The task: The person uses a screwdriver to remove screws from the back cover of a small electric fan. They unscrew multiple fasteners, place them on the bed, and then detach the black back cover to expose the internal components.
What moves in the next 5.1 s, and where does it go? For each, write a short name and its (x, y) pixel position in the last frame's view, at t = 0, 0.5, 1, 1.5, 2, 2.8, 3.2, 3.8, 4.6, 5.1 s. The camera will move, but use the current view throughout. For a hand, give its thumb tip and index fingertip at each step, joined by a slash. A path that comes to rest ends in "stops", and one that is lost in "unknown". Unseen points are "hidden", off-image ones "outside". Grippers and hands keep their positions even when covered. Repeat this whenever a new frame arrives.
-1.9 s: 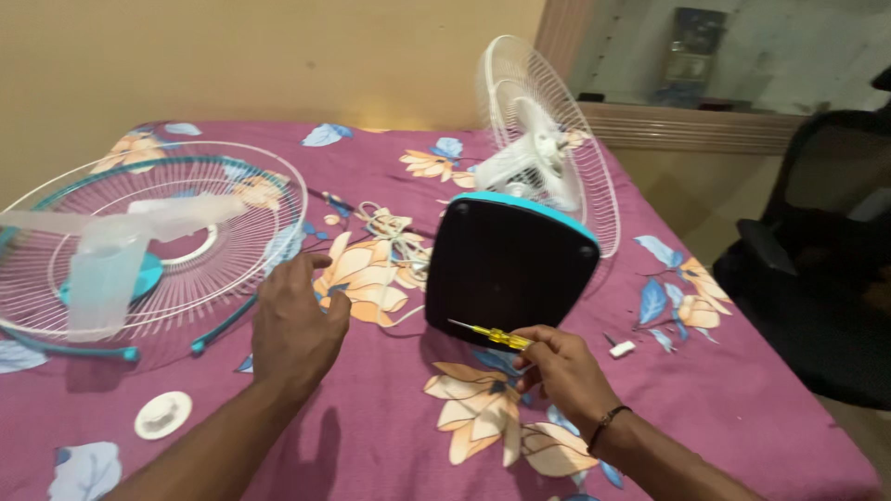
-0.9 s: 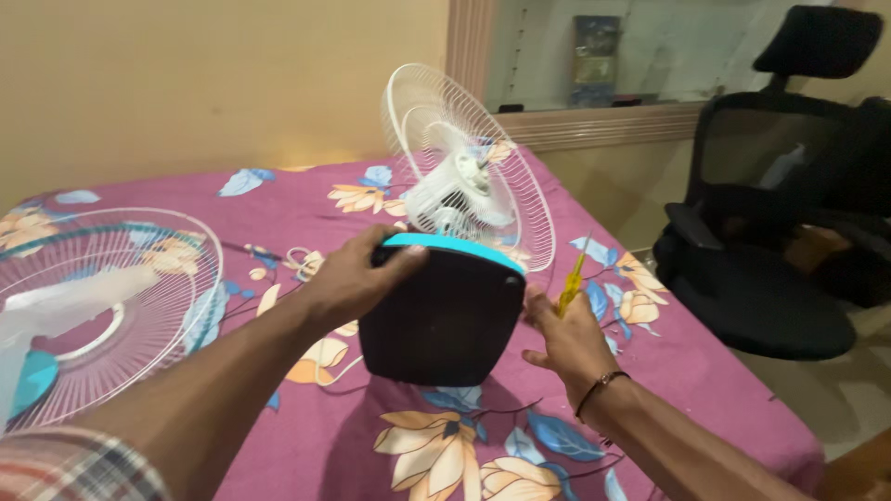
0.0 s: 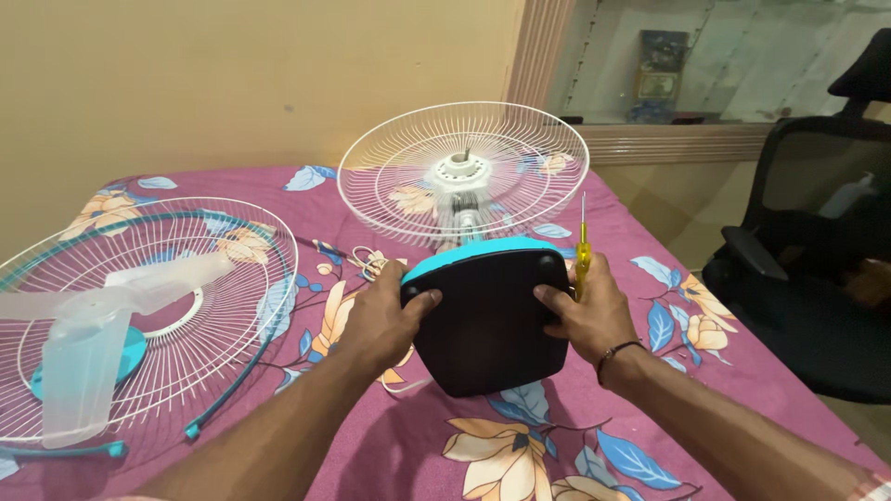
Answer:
table fan with black and teal base: (486, 298) (506, 295) (518, 298) (543, 297) (526, 317) (542, 304) (545, 314) (529, 320) (518, 314) (520, 315)
yellow screwdriver: (583, 255) (586, 259) (580, 266) (596, 284) (591, 307) (587, 306) (585, 305) (559, 311) (567, 303) (566, 302)
left hand: (435, 295)/(409, 287) (449, 288)/(416, 289) (517, 275)/(493, 204) (552, 266)/(544, 223) (544, 270)/(539, 224) (554, 252)/(542, 220) (560, 259)/(542, 228) (541, 277)/(538, 219) (530, 263)/(528, 219) (532, 265)/(532, 218)
right hand: (538, 289)/(565, 265) (550, 293)/(566, 267) (562, 273)/(566, 289) (593, 296)/(583, 310) (591, 314)/(578, 325) (588, 321)/(577, 312) (586, 315)/(572, 307) (570, 316)/(546, 323) (575, 316)/(552, 323) (577, 308)/(548, 318)

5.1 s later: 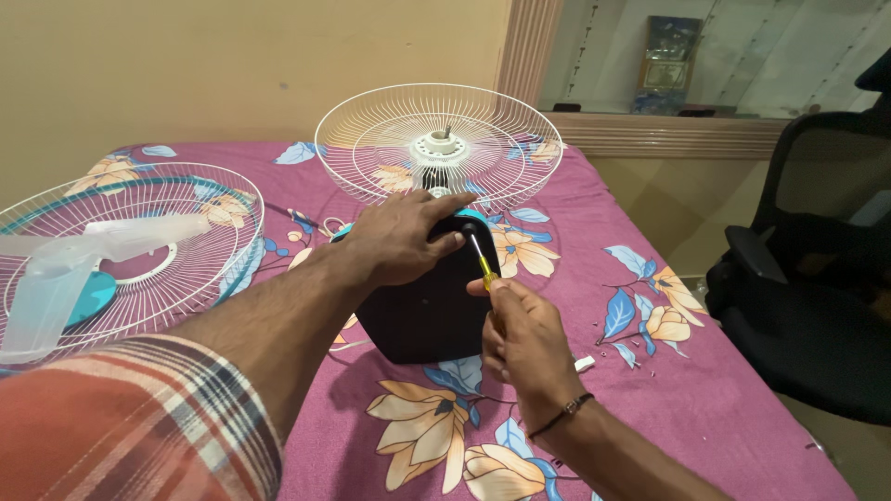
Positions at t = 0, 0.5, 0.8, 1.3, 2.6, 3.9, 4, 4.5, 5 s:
table fan with black and teal base: (430, 288) (428, 286) (429, 284) (434, 280) (452, 188) (437, 247) (443, 246) (451, 230) (457, 224)
yellow screwdriver: (490, 280) (492, 284) (493, 283) (497, 282) (558, 177) (540, 225) (546, 221) (499, 177) (497, 184)
left hand: (465, 241)/(474, 194) (465, 238)/(473, 192) (468, 238)/(477, 192) (455, 248)/(453, 179) (397, 112)/(363, 117) (464, 186)/(429, 153) (465, 182)/(435, 150) (476, 159)/(446, 142) (473, 157)/(445, 145)
right hand: (498, 286)/(472, 295) (503, 281)/(466, 286) (504, 283)/(468, 287) (509, 283)/(475, 284) (554, 190)/(538, 196) (528, 233)/(526, 246) (539, 233)/(537, 234) (511, 180)/(490, 197) (505, 198)/(494, 197)

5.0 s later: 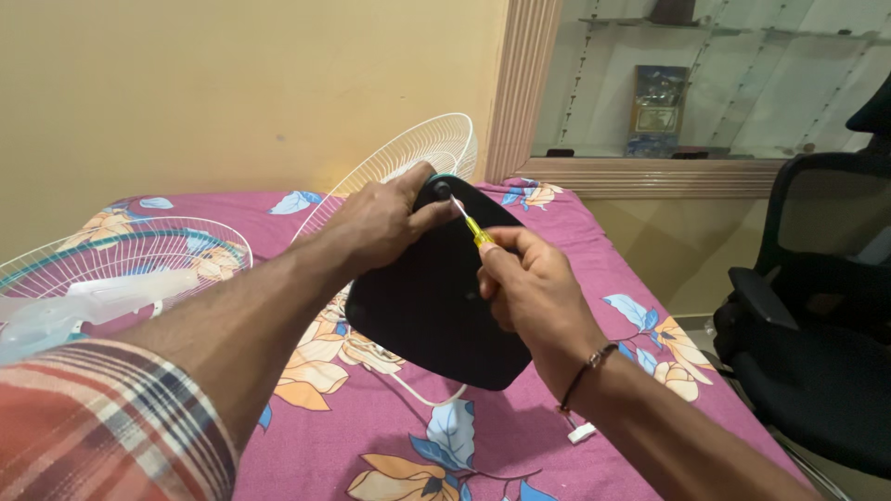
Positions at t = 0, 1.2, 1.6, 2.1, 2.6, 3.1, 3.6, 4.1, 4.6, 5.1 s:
table fan with black and teal base: (443, 276) (442, 282) (439, 279) (425, 275) (424, 270) (429, 268) (436, 272) (432, 274) (433, 270) (446, 273)
yellow screwdriver: (480, 237) (451, 254) (447, 250) (437, 233) (436, 222) (432, 204) (440, 207) (462, 244) (458, 234) (455, 211)
left hand: (456, 209)/(431, 196) (438, 222)/(411, 216) (440, 217)/(412, 208) (438, 211)/(408, 200) (435, 203)/(400, 196) (432, 202)/(401, 195) (435, 204)/(409, 196) (453, 209)/(425, 201) (447, 204)/(417, 201) (445, 204)/(418, 196)
right hand: (489, 251)/(478, 249) (461, 251)/(451, 278) (461, 248)/(441, 269) (450, 232)/(432, 254) (448, 216)/(448, 229) (443, 209)/(462, 226) (463, 227)/(479, 233) (478, 236)/(443, 245) (472, 227)/(443, 239) (473, 217)/(469, 235)

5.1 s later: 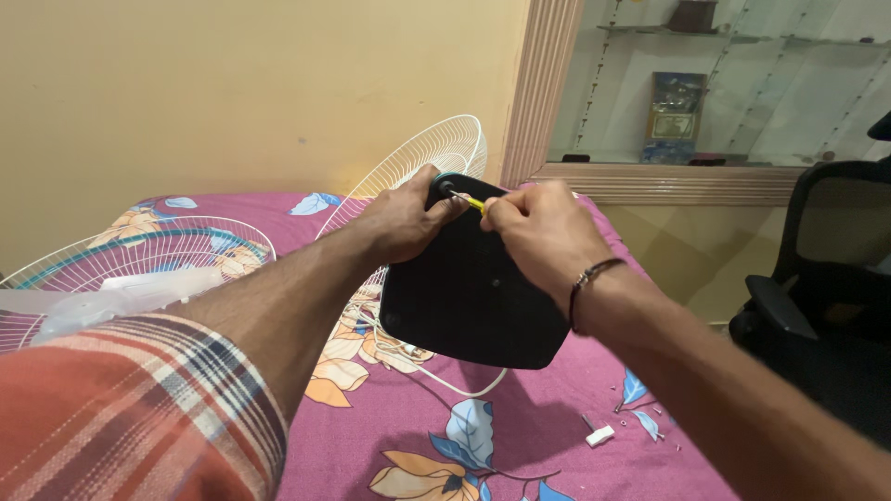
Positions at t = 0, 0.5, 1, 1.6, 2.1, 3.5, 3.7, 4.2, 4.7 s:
yellow screwdriver: (479, 206) (466, 189) (494, 231) (484, 231) (484, 227) (479, 193) (490, 203) (497, 226) (490, 226)
right hand: (497, 212)/(492, 230) (494, 209)/(495, 203) (514, 230)/(482, 245) (501, 226)/(466, 232) (500, 224)/(467, 226) (491, 204)/(503, 207) (496, 210)/(500, 205) (514, 218)/(475, 229) (506, 220)/(470, 230)

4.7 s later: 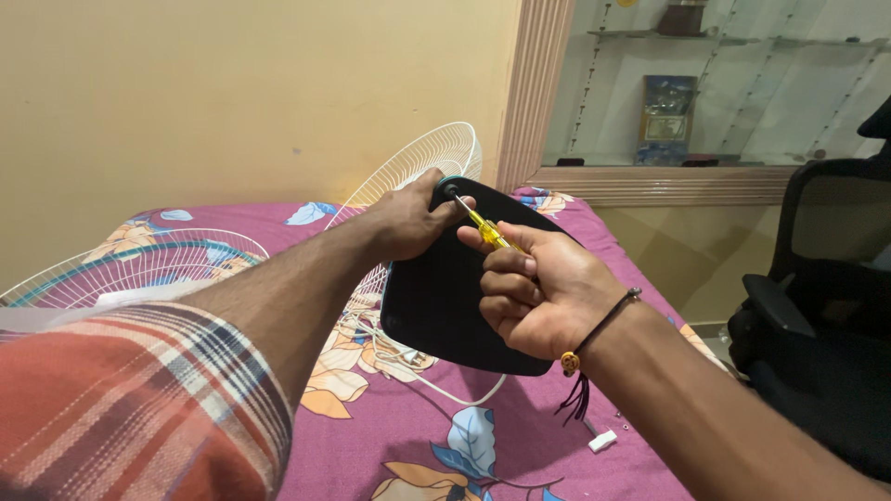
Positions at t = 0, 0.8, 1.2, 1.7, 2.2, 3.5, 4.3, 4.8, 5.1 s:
yellow screwdriver: (489, 231) (492, 210) (479, 193) (470, 195) (503, 196) (482, 195) (495, 196) (489, 215) (488, 219)
right hand: (504, 225)/(469, 234) (505, 199)/(482, 227) (485, 188)/(491, 199) (481, 205)/(494, 207) (512, 204)/(511, 214) (493, 193)/(495, 211) (505, 201)/(506, 206) (501, 218)/(466, 214) (502, 217)/(467, 219)

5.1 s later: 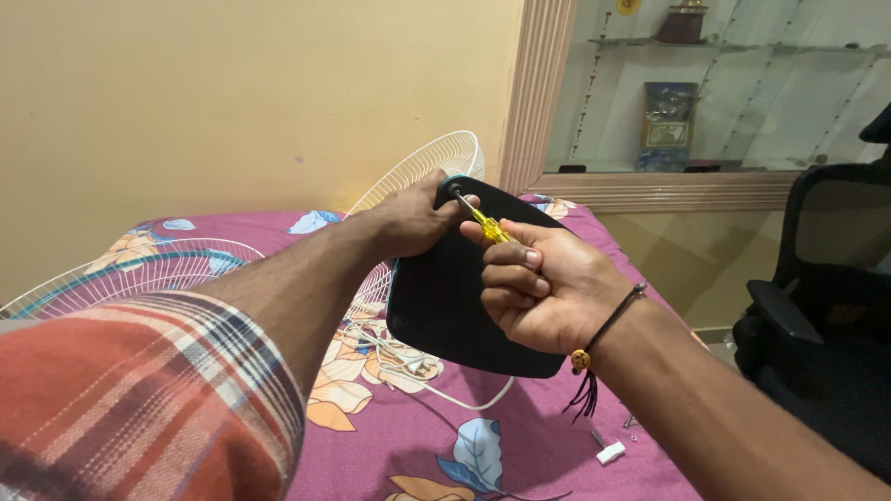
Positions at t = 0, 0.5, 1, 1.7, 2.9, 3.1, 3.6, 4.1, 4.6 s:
yellow screwdriver: (491, 228) (491, 229) (500, 214) (475, 190) (494, 222) (493, 219) (490, 216) (492, 220) (494, 222)
left hand: (475, 202)/(446, 200) (476, 202)/(448, 198) (474, 204)/(446, 199) (471, 195)/(450, 191) (473, 197)/(447, 191) (472, 196)/(449, 188) (472, 194)/(441, 168) (475, 195)/(450, 189) (475, 199)/(450, 194)
right hand: (506, 225)/(471, 229) (505, 224)/(472, 230) (514, 210)/(501, 236) (493, 200)/(500, 198) (498, 213)/(482, 235) (501, 215)/(493, 227) (501, 208)/(476, 220) stops

